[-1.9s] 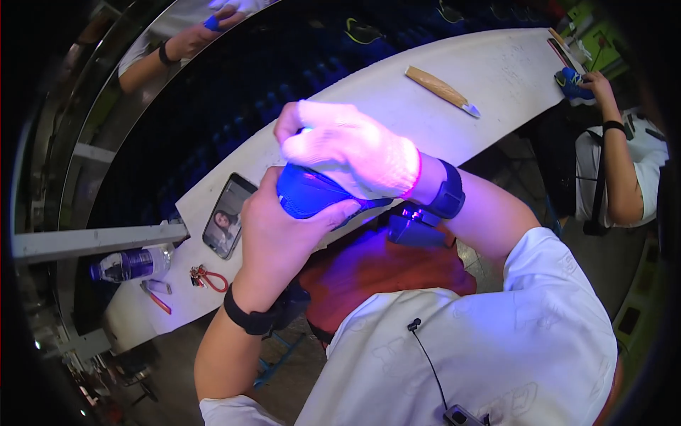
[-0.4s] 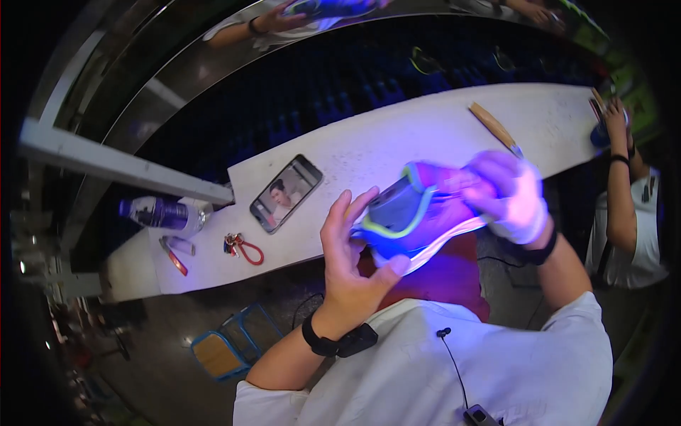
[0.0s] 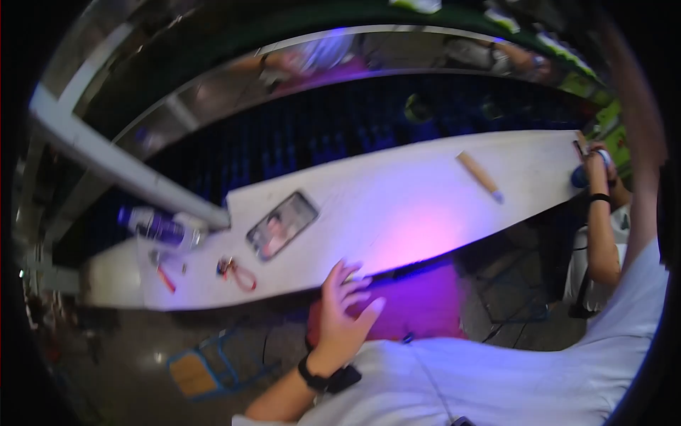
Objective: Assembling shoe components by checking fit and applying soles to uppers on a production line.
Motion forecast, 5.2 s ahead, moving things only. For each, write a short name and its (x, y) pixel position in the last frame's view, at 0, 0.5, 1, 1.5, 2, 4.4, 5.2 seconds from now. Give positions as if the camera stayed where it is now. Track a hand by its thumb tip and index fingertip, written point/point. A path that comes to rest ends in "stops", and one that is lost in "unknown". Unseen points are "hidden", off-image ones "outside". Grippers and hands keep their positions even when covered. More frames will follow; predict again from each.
blue shoe upper: (417, 106) (417, 106) (412, 110) (386, 226) (410, 199) (366, 274) (370, 274)
white and green sole: hidden hidden hidden hidden (480, 229) (359, 309) (365, 312)
left hand: (381, 304)/(343, 259) (398, 200)/(377, 165) (408, 110)/(400, 118) (370, 241)/(362, 227) (424, 208)/(404, 197) (375, 323)/(355, 290) (357, 312)/(352, 260)

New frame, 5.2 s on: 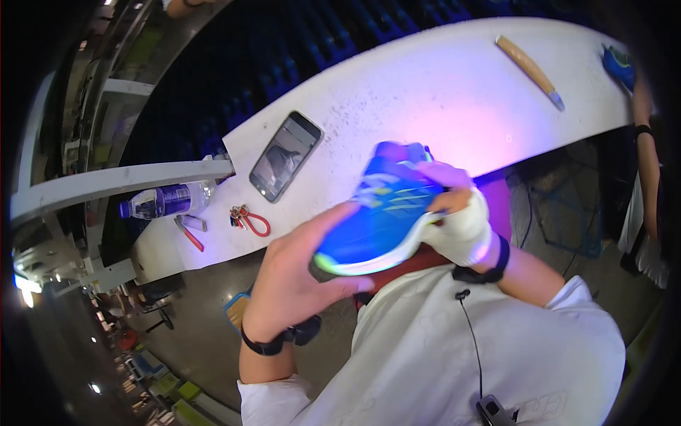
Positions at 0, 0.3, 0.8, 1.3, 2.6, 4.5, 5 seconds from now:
blue shoe upper: (383, 211) (469, 184) (465, 187) (492, 158) (416, 111) hidden hidden
white and green sole: (381, 259) (495, 227) (496, 250) (503, 192) hidden hidden hidden
left hand: (369, 261)/(354, 197) (451, 236)/(455, 204) (485, 245)/(464, 233) (452, 209)/(445, 172) (450, 142)/(394, 99) (380, 222)/(351, 185) (431, 5)/(408, 8)
right hand: (411, 226)/(424, 204) (486, 290)/(505, 205) (476, 279)/(491, 213) (553, 183)/(547, 161) (409, 62)/(400, 69) unknown

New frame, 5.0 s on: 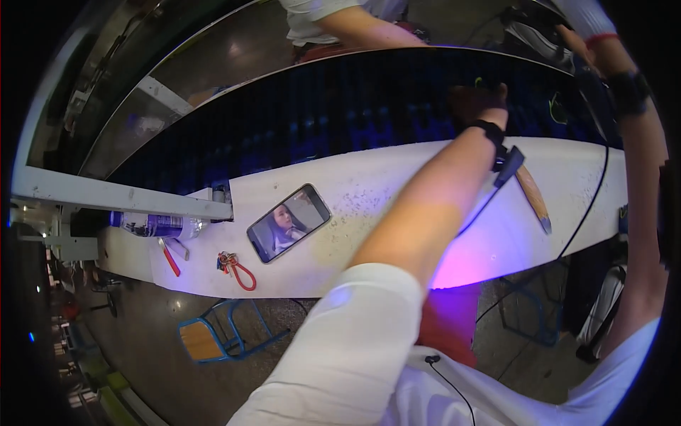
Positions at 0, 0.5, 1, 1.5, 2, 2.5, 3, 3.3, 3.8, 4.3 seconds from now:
blue shoe upper: (484, 87) (480, 137) (414, 268) (451, 252) (441, 335) (441, 349) (444, 344) (425, 349) (369, 322) (366, 319)
white and green sole: hidden hidden (553, 8) (507, 283) (437, 342) (429, 355) (409, 358) (370, 356) (350, 340) (360, 341)
left hand: (473, 104)/(450, 98) (475, 114)/(482, 120) (392, 281)/(398, 249) (458, 265)/(445, 236) (416, 323)/(406, 326) (413, 366)/(388, 348) (400, 382)/(401, 335) (357, 366)/(353, 327) (342, 351)/(327, 304) (346, 343)/(344, 292)
right hand: outside outside (569, 28)/outside (520, 297)/(531, 278) (444, 354)/(463, 335) (426, 368)/(452, 351) (398, 368)/(432, 351) (388, 334)/(409, 328) (369, 322)/(390, 305) (384, 316)/(400, 303)

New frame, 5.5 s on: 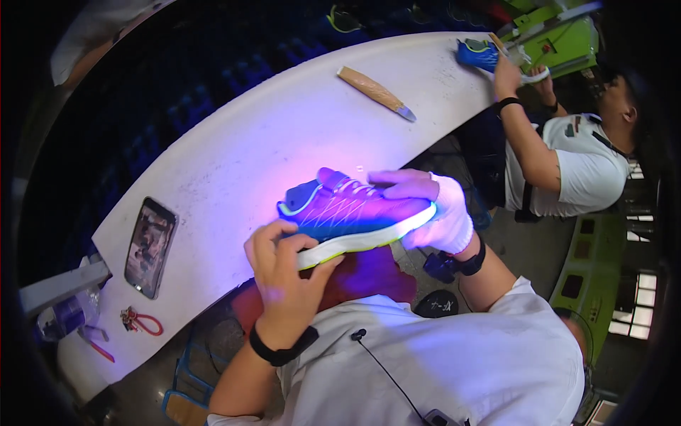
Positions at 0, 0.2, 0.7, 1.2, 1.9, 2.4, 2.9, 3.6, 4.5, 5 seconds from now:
blue shoe upper: (346, 211) (267, 211) (240, 236) (276, 183) (280, 249) hidden hidden hidden hidden hidden
white and green sole: (367, 240) (335, 209) (293, 190) (298, 237) (305, 285) hidden hidden hidden hidden hidden
blue shoe upper: (343, 19) (343, 19) (343, 19) (343, 19) (343, 19) (343, 19) (343, 19) hidden (265, 181) (297, 254)
white and green sole: hidden hidden hidden hidden hidden hidden hidden hidden outside (398, 177)
left hand: (333, 258)/(308, 242) (303, 274)/(270, 200) (280, 258)/(229, 216) (301, 202)/(250, 161) (316, 328)/(266, 243) (309, 311)/(246, 280) (264, 308)/(227, 283) (304, 32)/(303, 20) (281, 187)/(255, 169) (329, 244)/(308, 199)
right hand: (396, 247)/(386, 194) (400, 152)/(366, 167) (266, 150)/(256, 159) (263, 132)/(249, 137) (327, 267)/(312, 193) unknown

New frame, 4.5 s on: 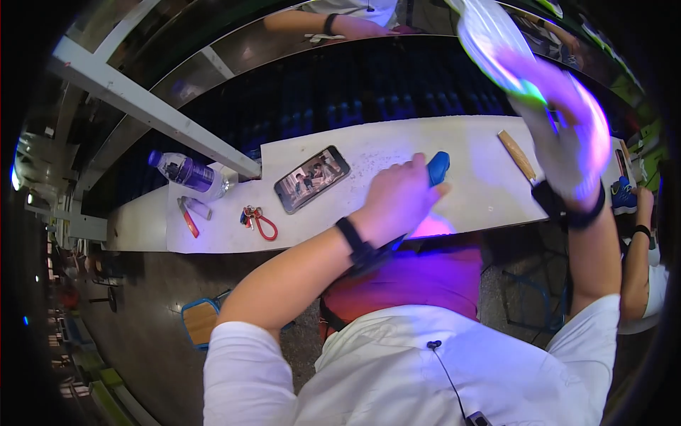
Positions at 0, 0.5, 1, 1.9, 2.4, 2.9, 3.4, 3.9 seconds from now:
blue shoe upper: (432, 174) (447, 209) (446, 219) (426, 226) (391, 236) (370, 242) (459, 225) (450, 229)
white and green sole: (498, 51) (513, 215) (449, 255) (411, 265) (374, 272) (381, 268) (482, 266) (466, 274)
left hand: (433, 190)/(419, 170) (454, 233)/(458, 193) (430, 271)/(419, 253) (390, 255)/(392, 235) (378, 290)/(367, 254) (372, 275)/(350, 225) (435, 278)/(452, 241) (448, 280)/(437, 259)
right hand: (517, 92)/(514, 63) (538, 231)/(534, 214) (453, 264)/(467, 251) (410, 276)/(440, 256) (395, 272)/(419, 246) (385, 261)/(398, 253) (457, 298)/(486, 239) (440, 296)/(463, 241)

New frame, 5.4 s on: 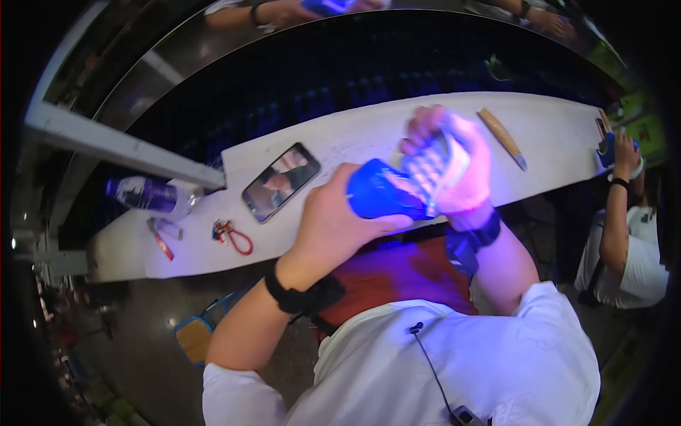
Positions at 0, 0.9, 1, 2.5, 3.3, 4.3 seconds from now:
blue shoe upper: (381, 194) (467, 242) (438, 252) hidden hidden hidden
white and green sole: (436, 170) (481, 235) (455, 267) hidden hidden hidden
blue shoe upper: (498, 69) (498, 69) (498, 69) (498, 69) (429, 73) (397, 190)
left hand: (410, 228)/(381, 177) (447, 242)/(447, 207) (423, 251)/(439, 216) (381, 229)/(363, 194) (388, 213)/(378, 180) (401, 253)/(421, 235)
right hand: (442, 135)/(425, 134) (482, 259)/(468, 195) (447, 284)/(454, 212) outside (445, 92)/(436, 61) (578, 127)/(572, 102)

